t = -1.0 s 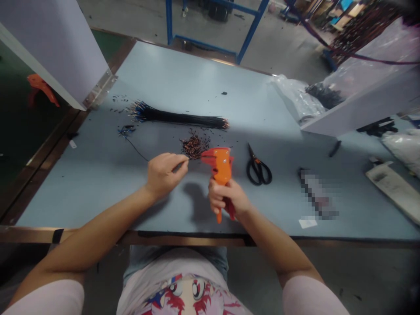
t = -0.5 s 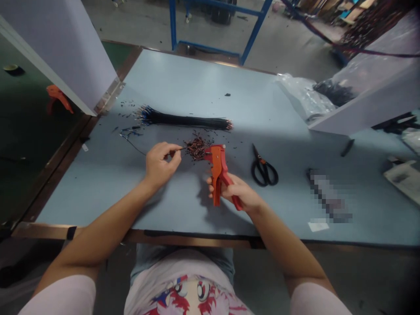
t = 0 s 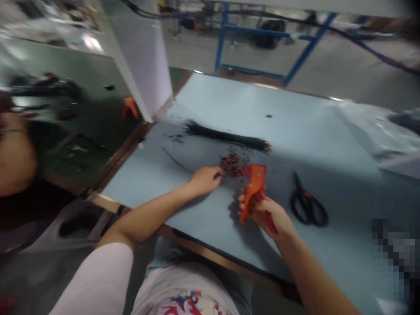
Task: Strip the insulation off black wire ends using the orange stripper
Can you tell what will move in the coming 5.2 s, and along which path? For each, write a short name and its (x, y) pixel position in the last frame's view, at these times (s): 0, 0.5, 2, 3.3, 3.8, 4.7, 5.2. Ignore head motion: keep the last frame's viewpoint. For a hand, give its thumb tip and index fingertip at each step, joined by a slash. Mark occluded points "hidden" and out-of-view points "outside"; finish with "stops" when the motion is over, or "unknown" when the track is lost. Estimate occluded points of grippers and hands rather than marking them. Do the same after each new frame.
orange wire stripper: (255, 186) (256, 186) (251, 195) (256, 193) (255, 191) (252, 195) (255, 196)
single black wire: (189, 171) (188, 170) (197, 172) (200, 167) (196, 160) (201, 167) (203, 168)
left hand: (219, 177)/(222, 177) (220, 173)/(223, 170) (228, 179)/(230, 179) (225, 175)/(227, 177) (221, 168)/(223, 168) (227, 179)/(229, 179) (229, 180)/(232, 179)
right hand: (254, 206)/(244, 192) (246, 205)/(242, 192) (245, 214)/(237, 205) (250, 202)/(255, 213) (247, 206)/(242, 202) (248, 213)/(239, 208) (247, 211)/(240, 211)

